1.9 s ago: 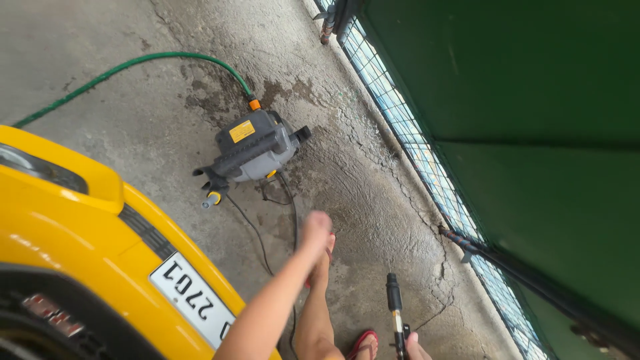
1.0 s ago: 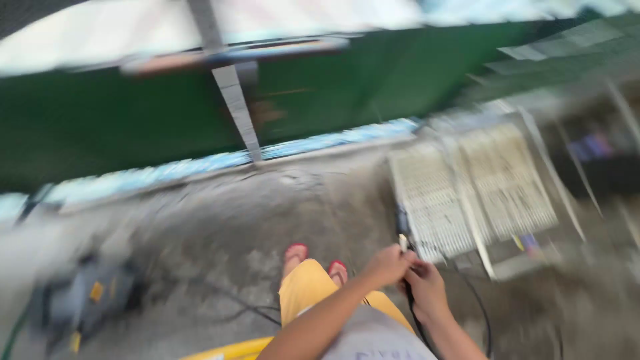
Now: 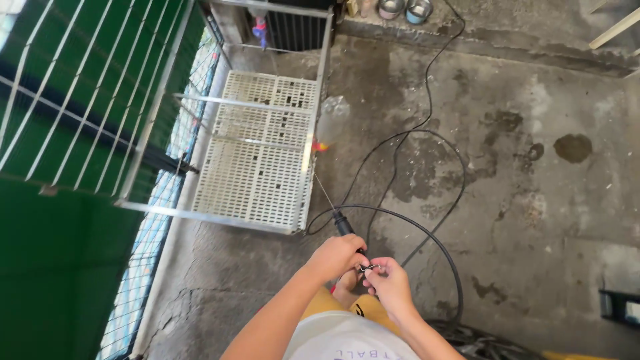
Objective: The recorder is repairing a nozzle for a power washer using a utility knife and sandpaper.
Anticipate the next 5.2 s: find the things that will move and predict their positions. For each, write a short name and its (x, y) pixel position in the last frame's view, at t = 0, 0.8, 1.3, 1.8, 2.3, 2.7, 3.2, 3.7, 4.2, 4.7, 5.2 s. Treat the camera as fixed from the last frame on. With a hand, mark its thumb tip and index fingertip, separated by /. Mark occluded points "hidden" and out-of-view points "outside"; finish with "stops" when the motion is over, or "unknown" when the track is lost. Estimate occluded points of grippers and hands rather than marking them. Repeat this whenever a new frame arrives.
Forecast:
black power washer nozzle with hose: (346, 230) (317, 126) (315, 94) (294, 98) (299, 112) (333, 99) (362, 94) (383, 99) (387, 111) (380, 113) (379, 104)
left hand: (367, 260)/(364, 248) (348, 133)/(334, 132) (321, 105)/(328, 94) (294, 103)/(303, 95) (302, 120)/(306, 111) (339, 102)/(341, 98) (372, 98)/(371, 93) (402, 102)/(390, 103) (395, 112)/(396, 126) (387, 123)/(401, 128) (385, 110)/(401, 111)
right hand: (368, 270)/(371, 262) (345, 154)/(348, 143) (342, 103)/(342, 91) (345, 137)/(344, 131) (354, 132)/(353, 133) (359, 133)/(357, 136) (391, 110)/(387, 116) (412, 117)/(405, 119) (414, 124)/(409, 123) (410, 124)/(406, 124) (409, 114)/(403, 117)

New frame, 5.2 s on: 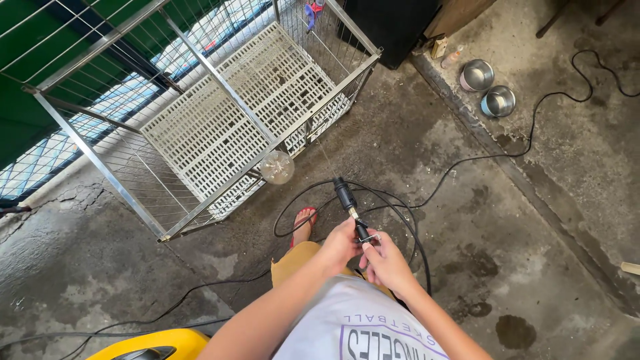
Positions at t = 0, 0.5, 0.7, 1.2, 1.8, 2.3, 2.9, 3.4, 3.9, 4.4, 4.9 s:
right hand: (366, 245)/(365, 236) (361, 227)/(364, 212) (361, 222)/(365, 219) (354, 223)/(365, 231) (360, 231)/(369, 225) (360, 235)/(366, 227) (362, 235)/(358, 221) (350, 217)/(367, 226) (353, 222)/(354, 214) (366, 223)/(355, 221) (356, 224)/(350, 220)

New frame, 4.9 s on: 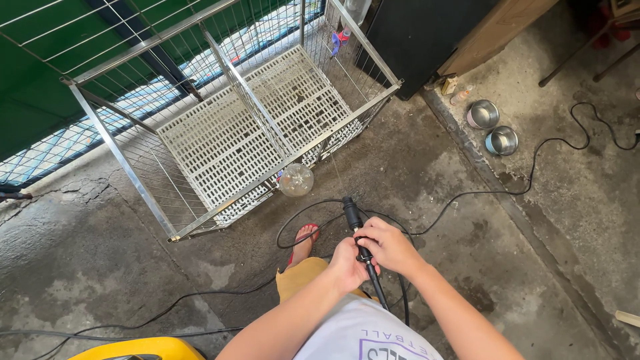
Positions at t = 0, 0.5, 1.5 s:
black power washer nozzle with hose: (355, 223) (353, 224) (356, 200)
left hand: (357, 237)/(371, 242) (354, 237)/(371, 241) (351, 200)/(365, 221)
right hand: (362, 241)/(357, 236) (362, 243)/(356, 233) (372, 290)/(361, 289)

